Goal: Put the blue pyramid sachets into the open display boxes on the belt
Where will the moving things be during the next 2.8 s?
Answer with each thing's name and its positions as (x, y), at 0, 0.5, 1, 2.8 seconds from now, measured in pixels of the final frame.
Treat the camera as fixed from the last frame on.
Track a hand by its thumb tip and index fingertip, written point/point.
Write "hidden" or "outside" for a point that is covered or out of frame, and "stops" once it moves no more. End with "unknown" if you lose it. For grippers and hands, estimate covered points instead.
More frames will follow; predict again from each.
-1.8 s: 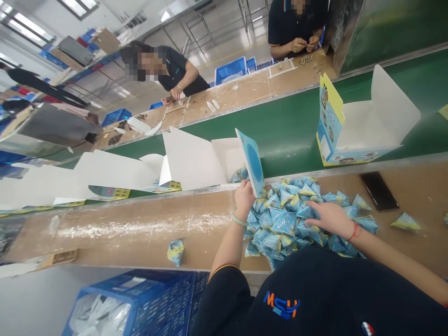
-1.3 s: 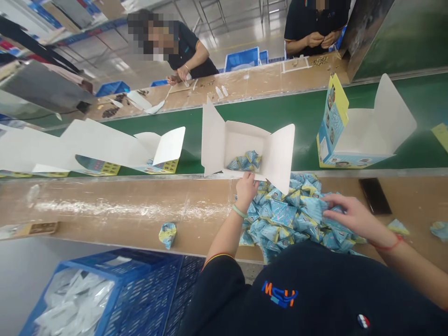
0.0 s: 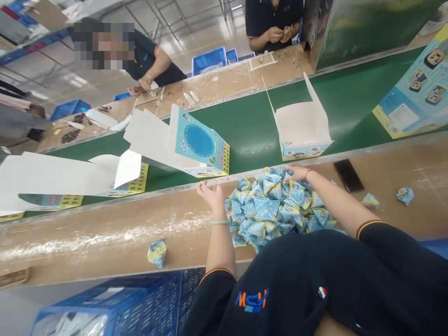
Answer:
blue and yellow display box: (302, 131) (302, 131) (281, 133) (234, 141)
handful of blue pyramid sachets: (287, 175) (296, 170) (279, 130) hidden
left hand: (216, 187)/(206, 180) (225, 187)/(222, 181) (277, 159)/(280, 147) (240, 169)/(232, 156)
right hand: (285, 179)/(284, 173) (297, 166)/(290, 165) (278, 137)/(283, 123) unknown

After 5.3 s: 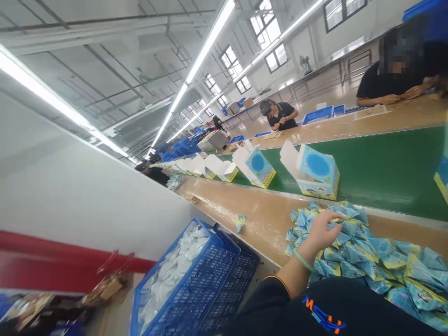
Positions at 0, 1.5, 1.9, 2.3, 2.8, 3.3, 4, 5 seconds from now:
blue and yellow display box: (442, 175) (442, 175) (442, 175) (442, 175) (442, 175) (442, 175) (442, 175) (371, 167)
handful of blue pyramid sachets: hidden hidden hidden hidden hidden (401, 256) (403, 248) outside
left hand: (341, 226)/(344, 218) (296, 209)/(297, 202) (296, 207)/(298, 201) (299, 205)/(298, 201) (308, 203)/(306, 200) (387, 264)/(398, 254) (389, 250)/(389, 244) (384, 217)/(387, 205)

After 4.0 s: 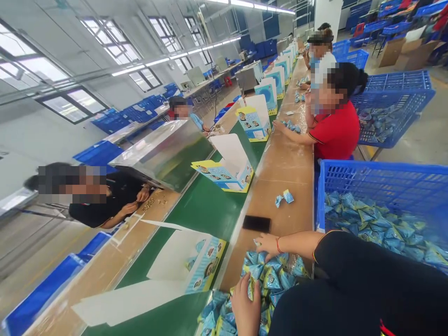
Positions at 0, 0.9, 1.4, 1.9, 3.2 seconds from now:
blue and yellow display box: (189, 261) (154, 306) (154, 308) hidden (155, 307)
blue and yellow display box: (227, 170) (227, 170) (227, 170) (227, 170) (224, 196)
handful of blue pyramid sachets: (256, 257) (267, 235) (258, 230) (269, 208) (234, 194)
left hand: (255, 284)/(252, 276) (230, 276)/(221, 267) (228, 284)/(216, 277) unknown
right hand: (266, 262)/(258, 255) (265, 244)/(267, 233) (257, 233)/(261, 226) (268, 213)/(269, 206) (237, 206)/(233, 192)

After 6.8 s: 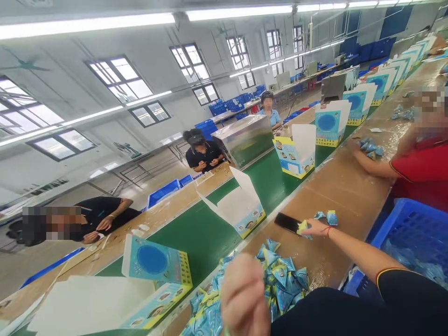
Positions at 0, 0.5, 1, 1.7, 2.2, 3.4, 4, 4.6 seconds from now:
blue and yellow display box: (238, 207) (233, 214) (226, 220) (221, 226) (215, 230) (208, 232) (203, 225) (203, 225)
blue and yellow display box: (295, 154) (295, 154) (295, 154) (295, 154) (295, 154) (295, 154) (295, 154) (266, 174)
handful of blue pyramid sachets: (304, 229) (310, 224) (309, 230) (308, 230) (307, 230) (311, 228) (309, 217) (272, 183)
right hand: (300, 236)/(304, 233) (305, 229)/(309, 228) (306, 239)/(309, 236) (306, 238)/(308, 234) (307, 238)/(309, 234) (311, 235)/(319, 232) (308, 226)/(312, 222) (273, 192)/(276, 183)

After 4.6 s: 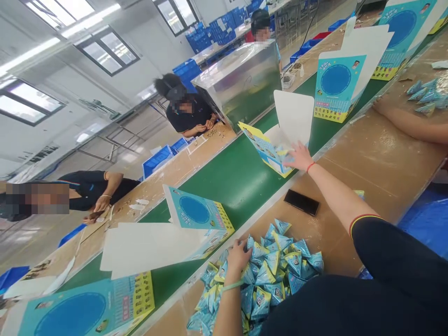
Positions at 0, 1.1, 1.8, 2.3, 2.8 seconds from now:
blue and yellow display box: (280, 147) (272, 155) (262, 162) stops
handful of blue pyramid sachets: (283, 155) (269, 172) stops
handful of blue pyramid sachets: hidden hidden (270, 221) (270, 239) (296, 244)
left hand: (249, 249)/(247, 241) (248, 251)/(246, 242) (246, 244)/(239, 233) (281, 243)/(254, 218) (306, 250)/(287, 223)
right hand: (282, 163)/(285, 151) (282, 181)/(275, 173) (274, 226)/(270, 222) (263, 221)/(266, 224) (300, 257)/(282, 223)

